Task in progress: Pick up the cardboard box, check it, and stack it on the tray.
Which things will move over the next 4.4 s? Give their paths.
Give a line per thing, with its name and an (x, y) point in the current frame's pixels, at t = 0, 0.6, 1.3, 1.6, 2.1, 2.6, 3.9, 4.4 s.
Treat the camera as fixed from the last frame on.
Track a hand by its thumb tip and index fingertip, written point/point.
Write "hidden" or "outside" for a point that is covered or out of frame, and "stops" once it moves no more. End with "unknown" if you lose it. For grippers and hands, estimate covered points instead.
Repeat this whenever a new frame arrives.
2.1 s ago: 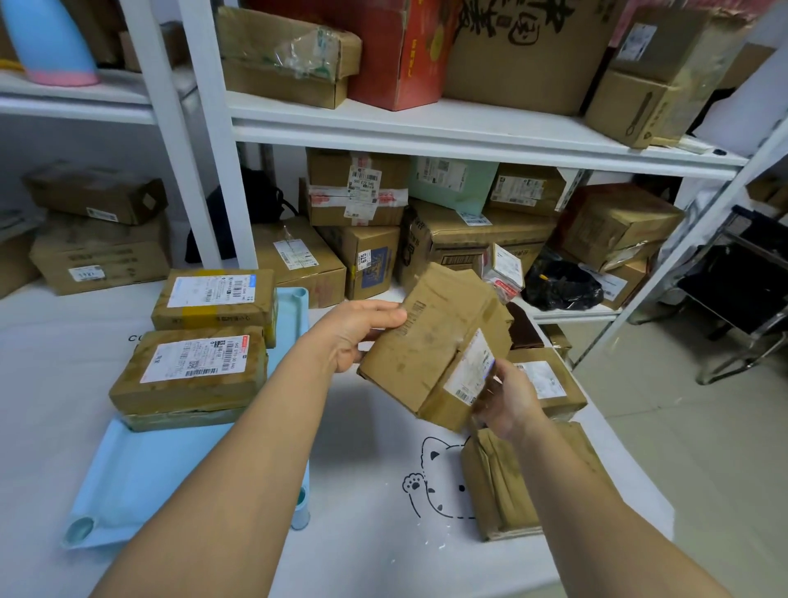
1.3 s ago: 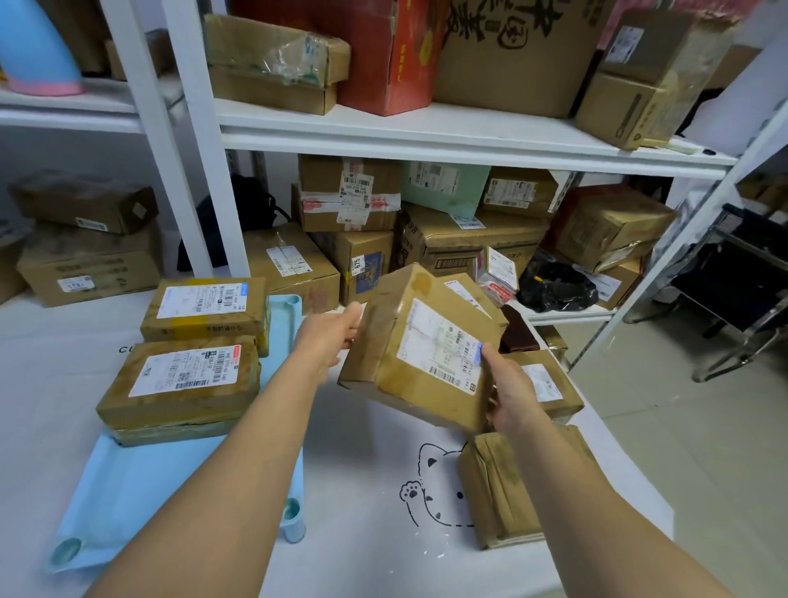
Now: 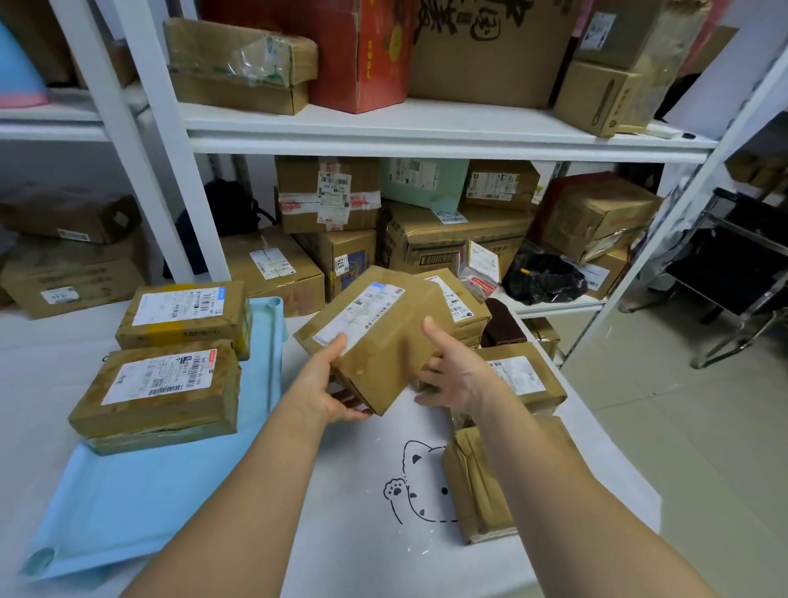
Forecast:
brown box with blue-marked label: (373, 337) (389, 356) (360, 349) (350, 363) (368, 368) (367, 372) (205, 423) (185, 451)
left hand: (358, 340)/(359, 360) (319, 322)/(301, 320) (318, 332)/(318, 331) (287, 330)/(298, 344) (320, 406)/(312, 378) (265, 352)/(297, 371) outside/(41, 410) (43, 428)/(60, 434)
right hand: (420, 319)/(428, 338) (409, 384)/(434, 342) (387, 389)/(411, 334) (415, 317)/(389, 348) (411, 380)/(404, 361) (417, 398)/(408, 388) (176, 440)/(179, 358) (146, 488)/(139, 389)

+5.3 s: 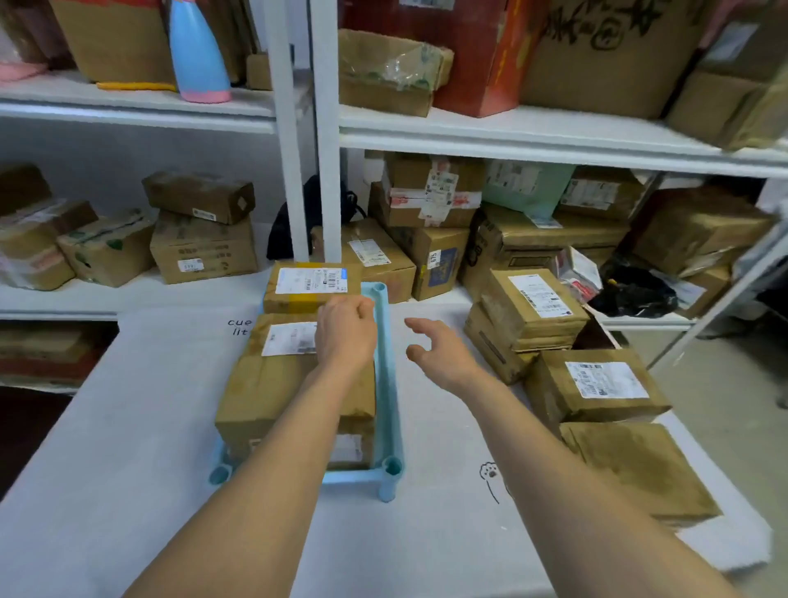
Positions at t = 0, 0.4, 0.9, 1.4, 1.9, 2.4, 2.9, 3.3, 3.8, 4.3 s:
yellow-taped box with handwritten number: (638, 473) (638, 473) (641, 468) (568, 444) (520, 380) (531, 348) (548, 337) (528, 317) (527, 330) (533, 323)
left hand: (359, 296)/(369, 302) (496, 341)/(485, 339) (582, 435)/(560, 442) (511, 388)/(517, 416) (437, 303)/(451, 335) (492, 312)/(477, 291) (501, 274)/(490, 270) (464, 293)/(461, 287) (480, 286)/(451, 314) (469, 295)/(447, 321)
right hand: (409, 346)/(405, 318) (550, 375)/(546, 357) (676, 446)/(693, 453) (593, 444)/(600, 458) (554, 367)/(554, 388) (552, 379)/(539, 398) (532, 380)/(524, 392) (566, 345)/(546, 358) (577, 311)/(567, 330) (580, 291)/(551, 339)

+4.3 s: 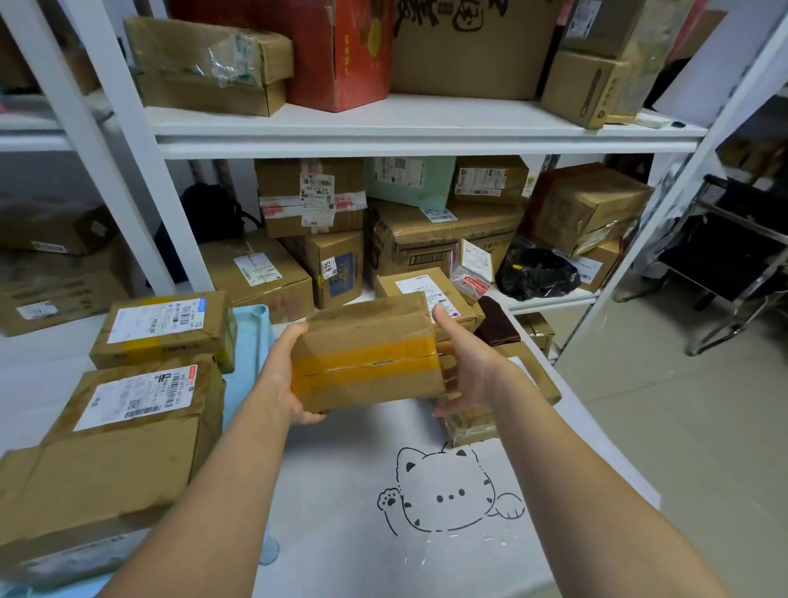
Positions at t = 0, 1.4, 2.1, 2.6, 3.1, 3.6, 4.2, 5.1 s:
yellow-taped box with handwritten number: (367, 353) (365, 336) (371, 347) (378, 349) (377, 352) (373, 351) (380, 358) (344, 308)
left hand: (314, 321)/(306, 349) (312, 304)/(323, 326) (340, 355)/(339, 357) (346, 365)/(343, 330) (339, 337)/(334, 314) (303, 326)/(328, 345) (319, 345)/(342, 368) (330, 319)/(316, 329)
right hand: (429, 302)/(423, 351) (425, 310)/(414, 313) (405, 369)/(403, 341) (412, 370)/(405, 357) (416, 363)/(397, 359) (431, 350)/(421, 330) (418, 349)/(408, 312) (389, 332)/(386, 331)

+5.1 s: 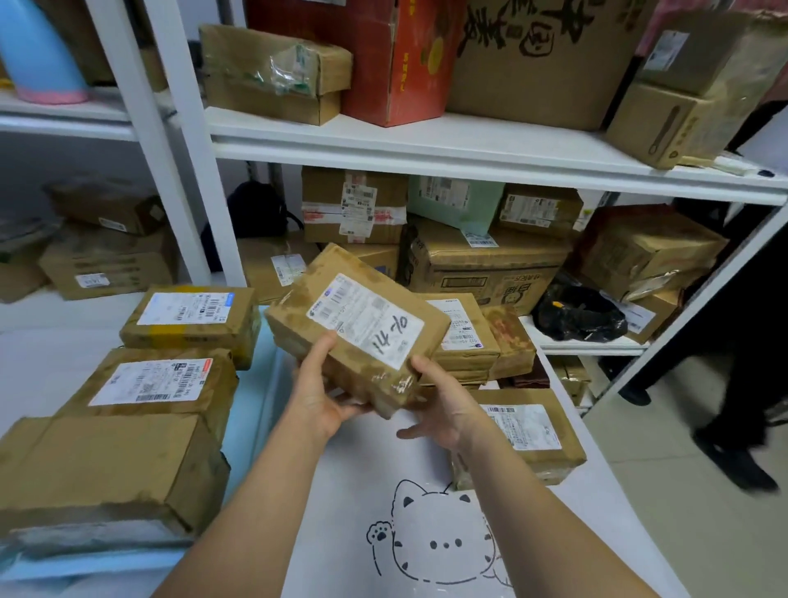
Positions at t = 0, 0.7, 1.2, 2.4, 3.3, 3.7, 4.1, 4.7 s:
yellow-taped box with handwritten number: (358, 328) (211, 273) (172, 283) stops
small clear-taped box with white label: (461, 335) (461, 335) (461, 335) (461, 335) (440, 324) (397, 332) (386, 339) (380, 371)
left hand: (343, 336)/(329, 343) (140, 257)/(129, 277) (103, 269)/(93, 298) (361, 337)/(350, 345) (403, 345)/(403, 329) (342, 331)/(355, 330) (338, 315)/(343, 322) (359, 344)/(325, 319)
right hand: (400, 361)/(400, 356) (256, 273)/(258, 294) (210, 262)/(239, 292) (444, 348)/(440, 350) (486, 323)/(483, 320) (440, 304)/(441, 309) (435, 309)/(429, 315) (438, 309)/(419, 333)

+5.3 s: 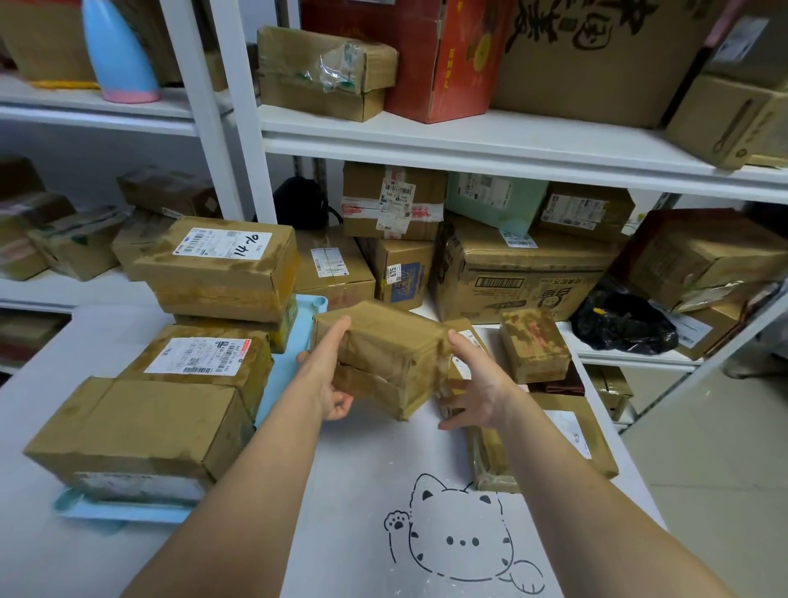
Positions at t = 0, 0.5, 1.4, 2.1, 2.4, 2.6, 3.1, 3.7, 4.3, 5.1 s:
small clear-taped box with white label: (380, 359) (401, 348) (401, 356) (405, 360) (400, 351) (399, 352) (368, 357) (384, 356) (377, 363) (391, 347)
left hand: (352, 311)/(335, 349) (323, 311)/(337, 327) (320, 331)/(323, 341) (354, 326)/(385, 348) (378, 350)/(374, 367) (383, 383)/(369, 351) (414, 371)/(346, 370) (361, 358)/(366, 362) (343, 359)/(365, 375) (321, 359)/(332, 340)
right hand: (441, 332)/(439, 355) (448, 332)/(428, 370) (427, 365)/(432, 369) (411, 380)/(427, 351) (436, 363)/(429, 356) (427, 381)/(427, 354) (417, 408)/(395, 369) (443, 341)/(437, 356) (426, 334)/(423, 353) (427, 391)/(434, 323)

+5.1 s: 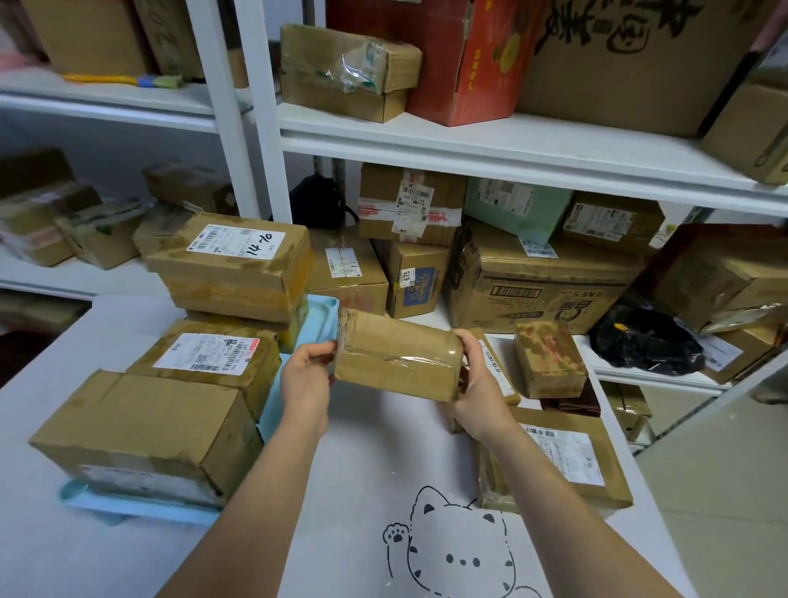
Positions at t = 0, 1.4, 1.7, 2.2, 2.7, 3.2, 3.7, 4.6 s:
small clear-taped box with white label: (399, 355) (216, 300) (213, 316) (224, 334) (196, 332) stops
stained brown box with wide label: (557, 459) (557, 459) (557, 459) (557, 459) (557, 459) (557, 459) (546, 458) (488, 446)
left hand: (326, 364)/(338, 345) (118, 278)/(121, 271) (118, 287)/(123, 286) (148, 318)/(146, 316) (240, 272)/(246, 279) (383, 407)/(391, 420) (465, 452)/(471, 462) (431, 383)/(436, 390)
right hand: (433, 404)/(444, 334) (236, 292)/(250, 293) (239, 298)/(245, 308) (247, 317)/(245, 339) (324, 342)/(311, 347) (438, 396)/(433, 395) (560, 431)/(578, 421) (543, 414)/(558, 430)

